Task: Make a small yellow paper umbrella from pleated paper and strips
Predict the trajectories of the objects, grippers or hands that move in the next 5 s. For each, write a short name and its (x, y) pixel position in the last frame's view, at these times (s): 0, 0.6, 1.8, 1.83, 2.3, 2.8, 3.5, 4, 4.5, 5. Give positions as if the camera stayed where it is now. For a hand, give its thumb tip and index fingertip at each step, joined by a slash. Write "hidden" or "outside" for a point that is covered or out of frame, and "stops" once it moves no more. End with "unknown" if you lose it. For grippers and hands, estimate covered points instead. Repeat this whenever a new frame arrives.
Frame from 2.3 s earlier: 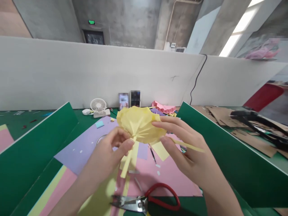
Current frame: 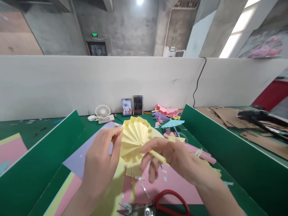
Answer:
yellow pleated paper umbrella: (136, 142) (147, 152) (149, 152) (149, 152) (150, 157) (149, 158) (150, 164) (149, 154) (147, 145) (142, 136)
narrow yellow paper strip: (178, 140) (197, 146) (199, 151) (199, 151) (184, 162) (183, 162) (182, 175) (202, 158) hidden (209, 171)
left hand: (120, 137)/(125, 134) (124, 155)/(133, 153) (130, 157)/(139, 159) (131, 157)/(139, 159) (128, 162)/(137, 160) (131, 161)/(139, 162) (129, 163)/(138, 164) (128, 161)/(136, 162) (124, 145)/(133, 146) (122, 145)/(134, 146)
right hand: (173, 132)/(143, 152) (181, 138)/(171, 169) (179, 142)/(170, 159) (179, 141)/(170, 159) (182, 148)/(168, 164) (176, 147)/(169, 165) (186, 159)/(168, 172) (195, 139)/(165, 137) (260, 155)/(191, 136) (206, 147)/(174, 178)

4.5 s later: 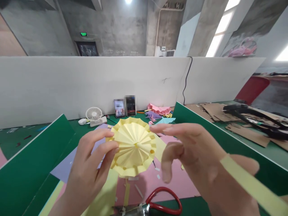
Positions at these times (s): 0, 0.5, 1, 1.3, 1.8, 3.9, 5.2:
yellow pleated paper umbrella: (133, 146) (126, 138) (112, 122) (97, 129) (85, 132) hidden (100, 124)
narrow yellow paper strip: hidden (182, 167) (186, 156) (146, 163) (142, 158) (155, 174) outside
left hand: (111, 147)/(119, 148) (109, 148)/(120, 148) (127, 150)/(136, 153) (112, 138)/(117, 134) (105, 141)/(112, 136) unknown
right hand: (221, 148)/(167, 135) (179, 144)/(153, 177) (180, 139)/(152, 163) (139, 154)/(127, 170) (142, 150)/(131, 167) (139, 159)/(112, 144) outside/(156, 208)

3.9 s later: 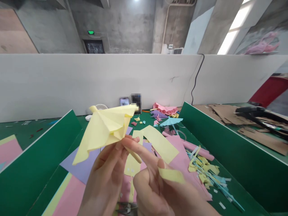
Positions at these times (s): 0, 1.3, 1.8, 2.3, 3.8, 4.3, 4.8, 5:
yellow pleated paper umbrella: hidden (109, 121) (108, 120) (117, 126) hidden (116, 129) stops
narrow yellow paper strip: (171, 175) outside hidden hidden (186, 169) (164, 171) (162, 150) (167, 154)
thin black-tipped tool with clear handle: (157, 160) (157, 160) (157, 160) (153, 152) hidden (144, 162) (144, 149) (145, 152)
right hand: (154, 159)/(123, 142) outside/(161, 208) outside/(160, 202) (157, 158)/(156, 156) (158, 165)/(151, 166) (148, 164)/(133, 153) (158, 147)/(146, 145) (160, 151)/(149, 151)

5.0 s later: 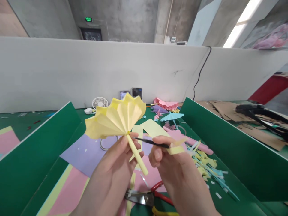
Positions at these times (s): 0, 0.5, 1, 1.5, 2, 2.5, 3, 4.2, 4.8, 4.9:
narrow yellow paper strip: (176, 148) (161, 176) (161, 197) (144, 204) (132, 205) (134, 206) (127, 205) (123, 196) hidden hidden
thin black-tipped tool with clear handle: hidden hidden hidden (140, 159) (141, 162) (137, 162) (137, 165) (135, 165) (157, 156) (159, 156)
left hand: (127, 135)/(136, 136) (132, 133)/(138, 142) (127, 136)/(135, 135) (126, 140)/(133, 137) (127, 136)/(131, 136) (126, 138)/(130, 136) (127, 139)/(130, 136) (127, 138)/(132, 137) (124, 131)/(128, 136) (124, 131)/(128, 138)
right hand: (168, 145)/(157, 144) (160, 158)/(147, 144) (151, 176)/(135, 156) (143, 173)/(128, 159) (142, 172)/(126, 158) (142, 172)/(125, 160) (138, 171)/(124, 160) (133, 169)/(122, 156) (167, 161)/(156, 157) (168, 168)/(157, 165)

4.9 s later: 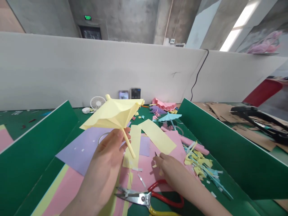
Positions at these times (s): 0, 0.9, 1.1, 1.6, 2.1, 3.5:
yellow pleated paper umbrella: (116, 115) (130, 121) (125, 119) (121, 120) (125, 116) (128, 117)
narrow yellow paper strip: hidden (139, 171) (135, 163) (147, 152) (154, 139) (147, 154)
thin black-tipped tool with clear handle: (156, 155) (137, 163) (133, 159) (115, 149) hidden hidden
left hand: (122, 131)/(126, 138) (131, 131)/(134, 132) (127, 128)/(128, 129) (123, 128)/(123, 129) (126, 128)/(129, 129) (128, 130)/(130, 133)
right hand: (165, 168)/(155, 165) (141, 163)/(131, 152) (138, 159)/(133, 155) (137, 153)/(140, 161) (143, 137)/(137, 133) (133, 145)/(125, 132)

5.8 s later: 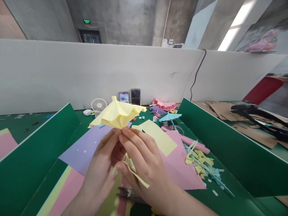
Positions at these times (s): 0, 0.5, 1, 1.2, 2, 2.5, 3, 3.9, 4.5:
yellow pleated paper umbrella: (119, 116) (121, 115) (115, 112) (112, 112) (123, 118) (115, 114) (112, 113) (122, 117) (119, 115)
narrow yellow paper strip: (137, 176) (141, 174) (148, 163) (157, 143) (150, 130) (140, 129) (136, 128) (148, 132) (147, 130)
left hand: (123, 136)/(129, 133) (136, 152)/(138, 133) unknown
right hand: (116, 162)/(118, 138) (119, 160)/(121, 142) (130, 154)/(127, 145) (142, 136)/(137, 143) (140, 127)/(141, 138) (145, 128)/(142, 127) (146, 127)/(145, 126) (141, 132)/(141, 135) (142, 129)/(142, 128)

